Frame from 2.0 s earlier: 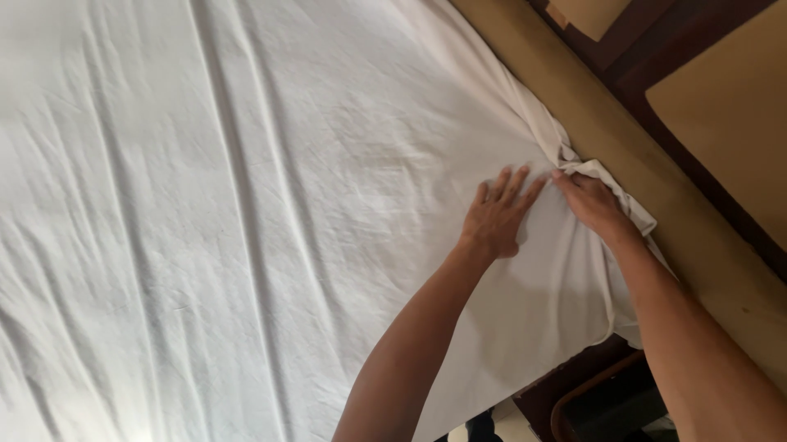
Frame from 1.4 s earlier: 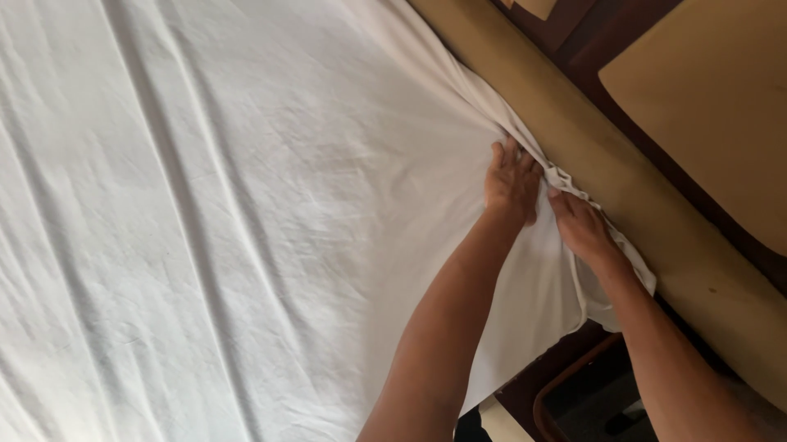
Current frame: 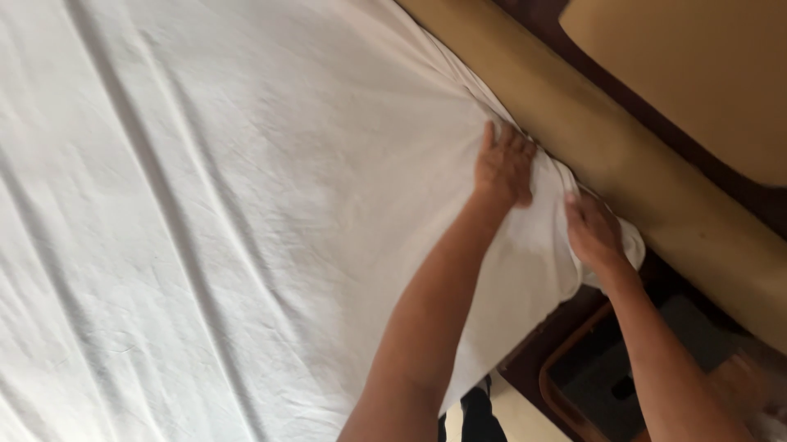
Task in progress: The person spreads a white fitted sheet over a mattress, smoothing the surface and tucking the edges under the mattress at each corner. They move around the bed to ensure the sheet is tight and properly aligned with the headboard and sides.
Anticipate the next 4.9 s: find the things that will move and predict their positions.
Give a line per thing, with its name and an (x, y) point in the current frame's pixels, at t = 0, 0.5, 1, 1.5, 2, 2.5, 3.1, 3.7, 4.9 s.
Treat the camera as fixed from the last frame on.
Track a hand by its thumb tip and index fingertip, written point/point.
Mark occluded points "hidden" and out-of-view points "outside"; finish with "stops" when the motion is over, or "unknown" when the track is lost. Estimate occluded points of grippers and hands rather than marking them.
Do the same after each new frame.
white bed sheet: (258, 215) (232, 216) (267, 194) (257, 186) (269, 198) (297, 219) (232, 236) (199, 200) (214, 115)
left hand: (519, 193)/(528, 141) (527, 181)/(530, 152) (480, 117)/(473, 74) (473, 101)/(461, 93) (481, 99)/(462, 69) (479, 114)/(459, 75) (453, 150)/(430, 112) (388, 133)/(366, 98) (380, 15)/outside
right hand: (568, 196)/(571, 195) (589, 191)/(590, 205) (475, 113)/(501, 102) (478, 93)/(493, 96) (494, 112)/(507, 122) (570, 159)/(583, 161) (540, 146)/(550, 141) (416, 120)/(441, 94) outside

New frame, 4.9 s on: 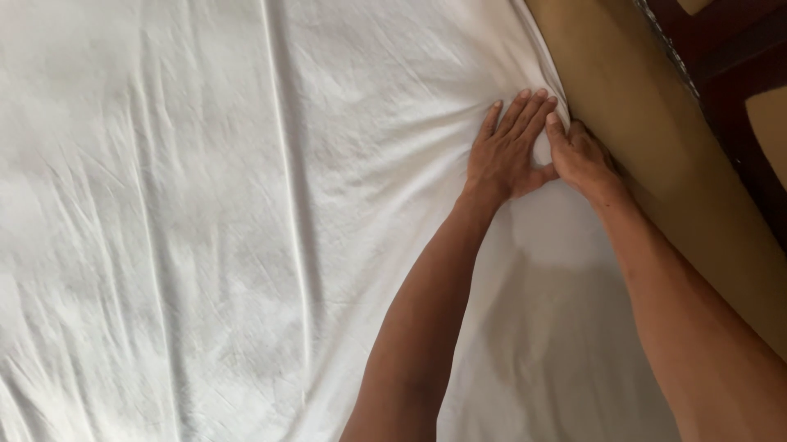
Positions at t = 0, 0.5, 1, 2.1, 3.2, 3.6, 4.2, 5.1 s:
white bed sheet: (320, 221) (310, 248) (324, 325) outside outside outside (271, 428) outside
left hand: (567, 164)/(550, 97) (564, 174)/(547, 109) (538, 274)/(518, 227) outside outside outside outside outside
right hand: (549, 115)/(574, 116) (556, 155)/(582, 124) (574, 290)/(602, 244) outside outside outside outside outside

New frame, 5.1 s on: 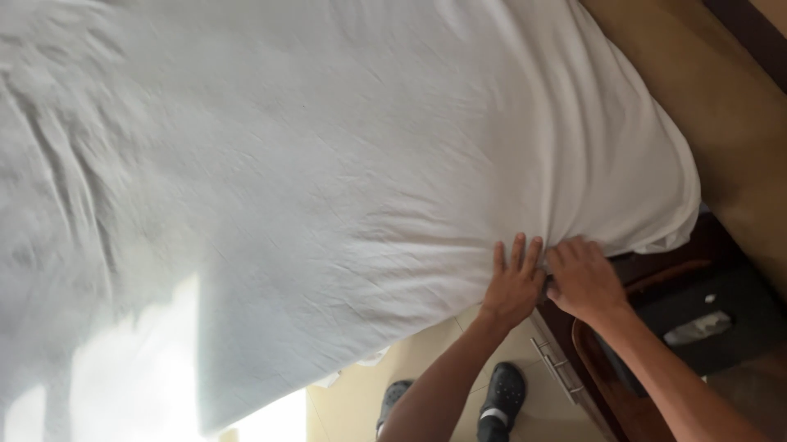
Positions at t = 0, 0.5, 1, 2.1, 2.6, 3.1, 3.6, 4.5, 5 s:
white bed sheet: (295, 166) (244, 188) (194, 214) (37, 326) outside outside outside outside outside
left hand: (540, 280)/(534, 274) (451, 332)/(439, 301) (401, 369)/(406, 347) outside/(196, 428) outside outside outside outside outside
right hand: (556, 276)/(558, 249) (521, 307)/(526, 294) (413, 372)/(422, 359) (261, 410)/(265, 400) (224, 430)/(222, 418) outside outside outside outside

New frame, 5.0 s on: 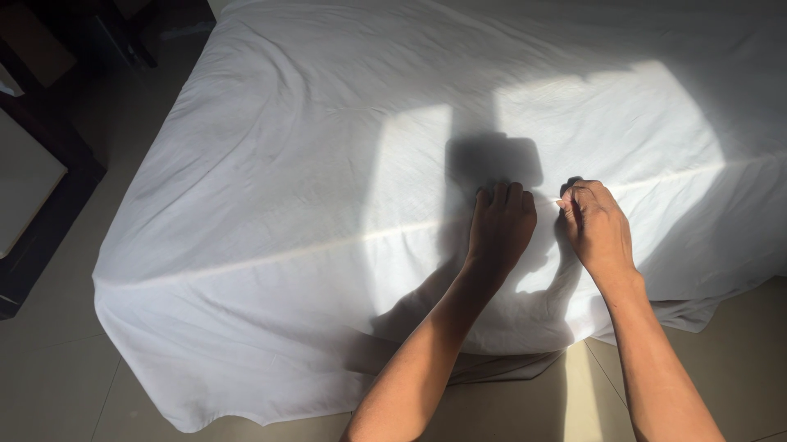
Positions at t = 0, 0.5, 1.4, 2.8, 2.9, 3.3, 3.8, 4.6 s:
white bed sheet: (430, 166) (432, 165) (409, 169) (413, 172) (418, 175) (444, 181) (420, 188) (383, 207)
left hand: (520, 206)/(516, 205) (528, 211)/(526, 207) (408, 240)/(398, 221) (480, 251)/(481, 240) (476, 249)/(478, 243) (427, 251)/(429, 234) (414, 252)/(418, 238) (388, 308)/(389, 315)
right hand: (559, 202)/(569, 198) (555, 219)/(561, 199) (544, 222)/(544, 220) (517, 243)/(523, 230) (503, 250)/(512, 225) (484, 251)/(497, 242) (416, 266)/(410, 245) (440, 333)/(439, 292)

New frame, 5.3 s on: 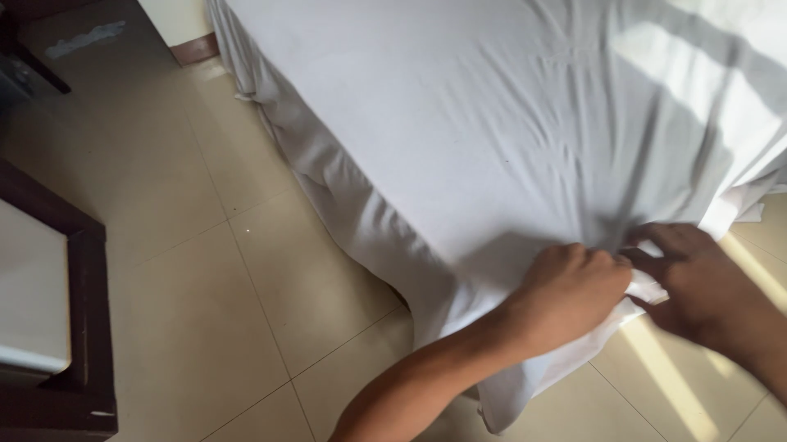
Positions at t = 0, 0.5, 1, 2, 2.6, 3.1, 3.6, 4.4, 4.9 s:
white bed sheet: (516, 135) (576, 155) (562, 153) (594, 164) (533, 148) (537, 143) (579, 145) (561, 154) (554, 169)
left hand: (600, 281)/(599, 285) (546, 259)/(558, 259) (526, 283)/(537, 263) (508, 303)/(503, 262) (543, 325)/(541, 330) (553, 332)/(548, 341) (599, 297)/(572, 287) (553, 342)/(530, 331) (567, 301)/(522, 279)
right hand: (635, 295)/(623, 257) (628, 278)/(624, 257) (555, 294)/(576, 242) (530, 321)/(531, 280) (577, 343)/(574, 324) (620, 311)/(662, 276) (624, 306)/(614, 289) (590, 339)/(580, 326) (592, 308)/(629, 329)

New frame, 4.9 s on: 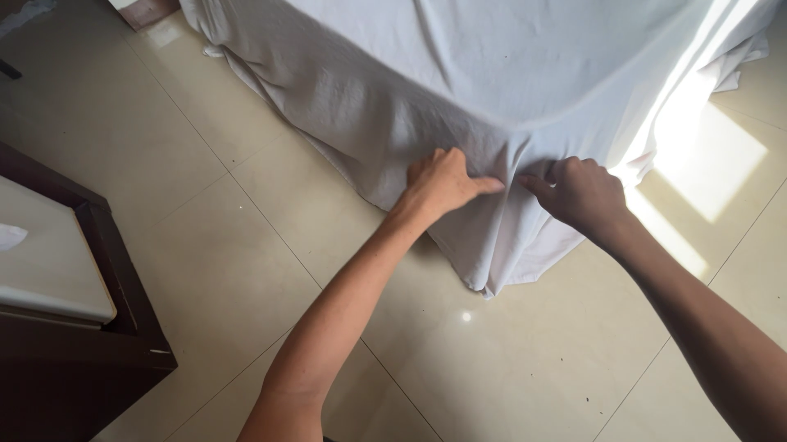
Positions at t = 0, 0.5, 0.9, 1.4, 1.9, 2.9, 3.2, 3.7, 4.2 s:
white bed sheet: (486, 80) (489, 74) (485, 56) (482, 42) (496, 24) outside stops
left hand: (495, 181)/(457, 174) (477, 177)/(465, 189) (475, 195)/(458, 201) (471, 178)/(454, 188) (514, 113)/(514, 68) outside outside outside outside
right hand: (519, 185)/(557, 198) (534, 197)/(551, 207) (540, 211)/(560, 217) (530, 180)/(568, 199) (528, 108)/(528, 71) outside outside outside outside

